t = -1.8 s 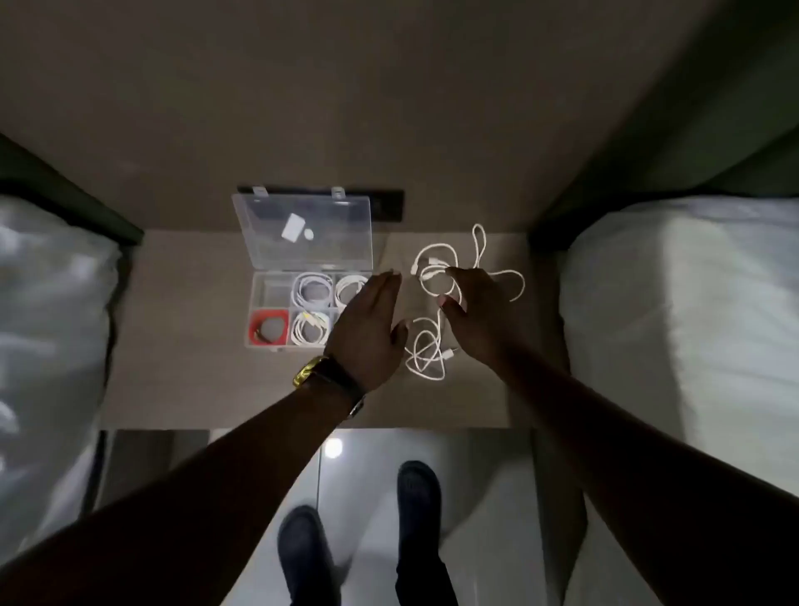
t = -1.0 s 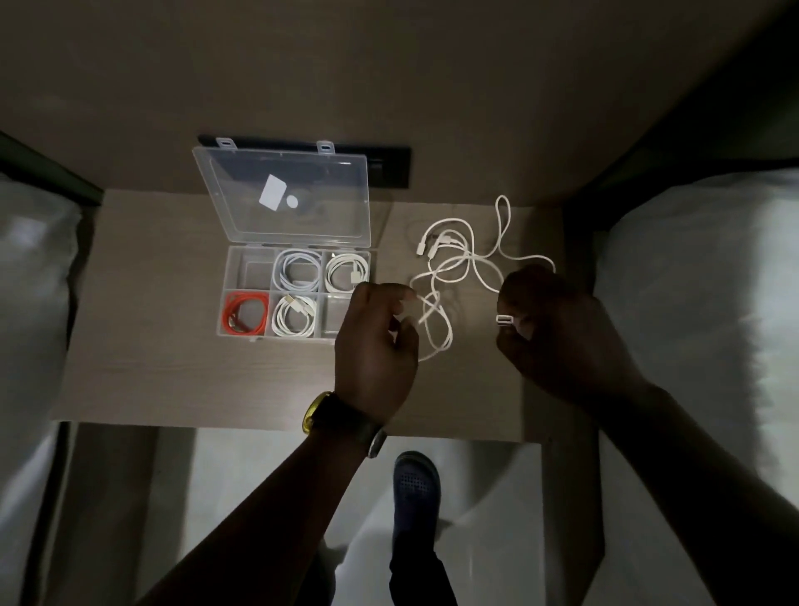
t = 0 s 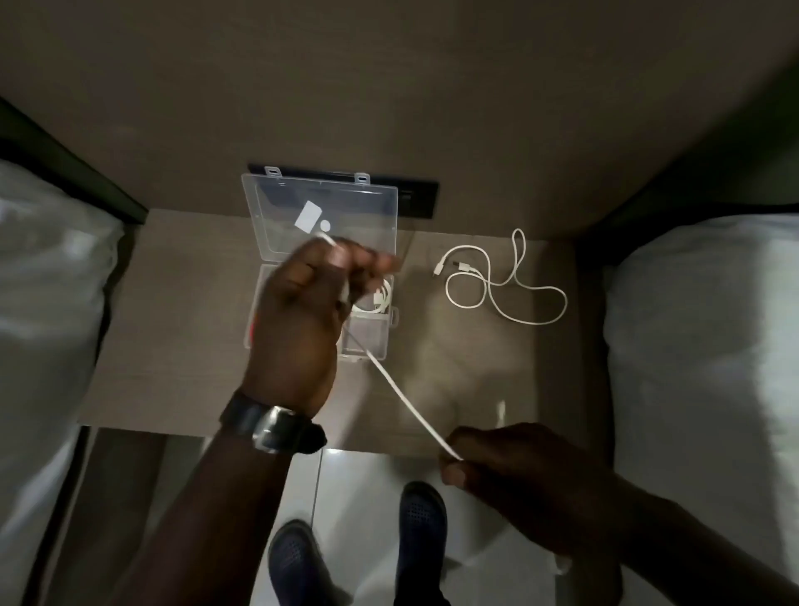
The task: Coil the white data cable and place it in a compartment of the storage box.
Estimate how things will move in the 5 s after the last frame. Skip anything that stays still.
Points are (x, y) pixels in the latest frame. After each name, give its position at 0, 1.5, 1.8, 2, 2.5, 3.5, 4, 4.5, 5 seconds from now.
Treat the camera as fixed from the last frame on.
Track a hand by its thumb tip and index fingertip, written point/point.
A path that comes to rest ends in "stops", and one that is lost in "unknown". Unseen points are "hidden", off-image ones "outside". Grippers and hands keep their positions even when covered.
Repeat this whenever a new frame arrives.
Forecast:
white data cable: (393, 385) (385, 404) (496, 383) (413, 340) (467, 415) (380, 381) (348, 374) (359, 327) (359, 340)
left hand: (350, 266)/(380, 273) (333, 295)/(351, 293) (472, 368)/(492, 425) (375, 307)/(405, 324) (456, 377)/(488, 438) (367, 349)/(388, 377) (331, 334)/(343, 359) (341, 323)/(345, 323) (340, 331)/(349, 330)

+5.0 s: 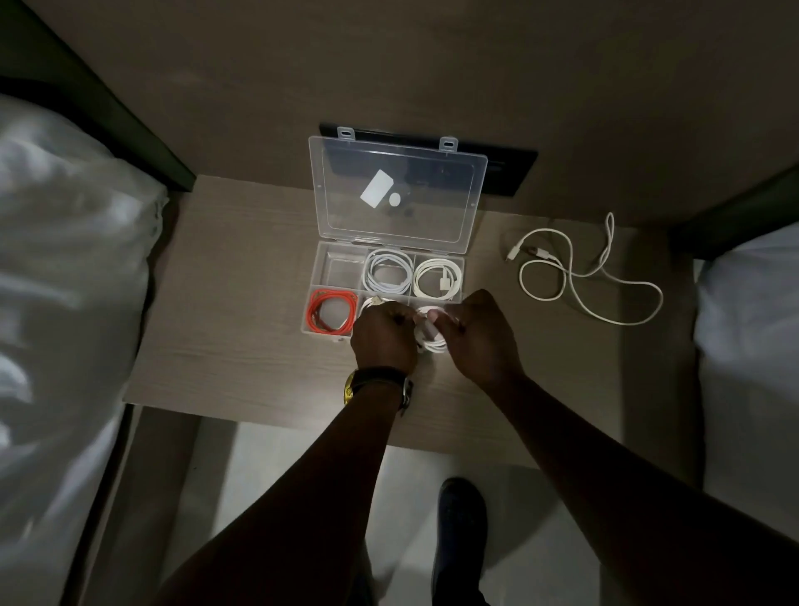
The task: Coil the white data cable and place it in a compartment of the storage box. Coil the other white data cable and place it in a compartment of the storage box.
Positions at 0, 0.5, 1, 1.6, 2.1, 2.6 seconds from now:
left hand: (410, 317)/(419, 317) (421, 333)/(423, 336) (422, 329)/(426, 333) (431, 358)/(426, 344) (426, 366)/(426, 337) (473, 333)/(462, 309)
right hand: (431, 318)/(445, 327) (453, 341)/(446, 331) (459, 334)/(454, 334) (463, 373)/(444, 344) (500, 331)/(489, 307) (533, 280)/(524, 285)

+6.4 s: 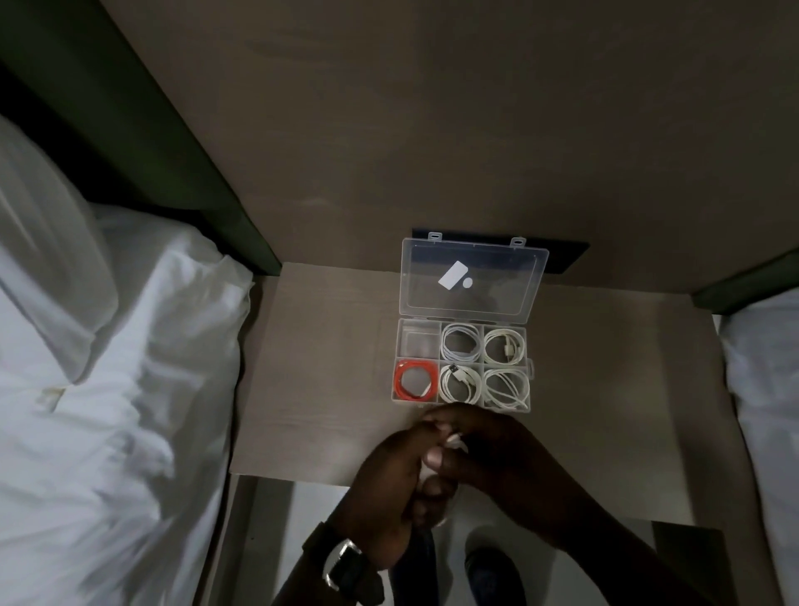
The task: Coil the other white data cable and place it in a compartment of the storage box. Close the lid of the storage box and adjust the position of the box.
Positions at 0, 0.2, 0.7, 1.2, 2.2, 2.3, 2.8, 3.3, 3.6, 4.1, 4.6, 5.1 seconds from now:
white data cable: hidden (451, 447) (425, 350) (423, 328) (418, 343) (418, 345) (422, 339) (421, 338) (422, 341) (423, 343) (429, 340) (418, 344)

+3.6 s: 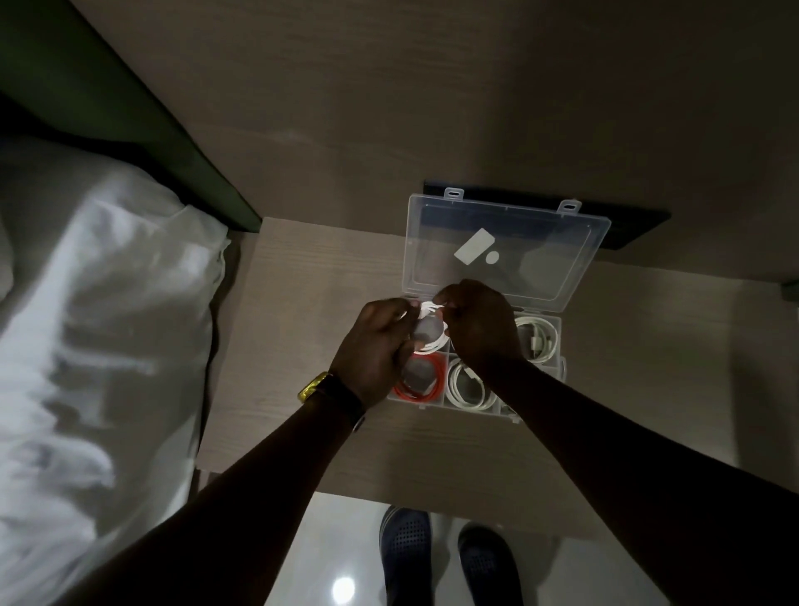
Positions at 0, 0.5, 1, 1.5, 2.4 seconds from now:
clear plastic storage box with hinged lid: (477, 336) (477, 336) (477, 336) (489, 341) (475, 365)
left hand: (415, 341)/(414, 311) (418, 340)/(423, 320) (422, 335)/(429, 319) (389, 240)/(428, 247) (431, 417)/(423, 358)
right hand: (447, 308)/(438, 302) (444, 335)/(453, 326) (448, 318)/(450, 306) (639, 265)/(624, 250) (531, 420)/(540, 397)

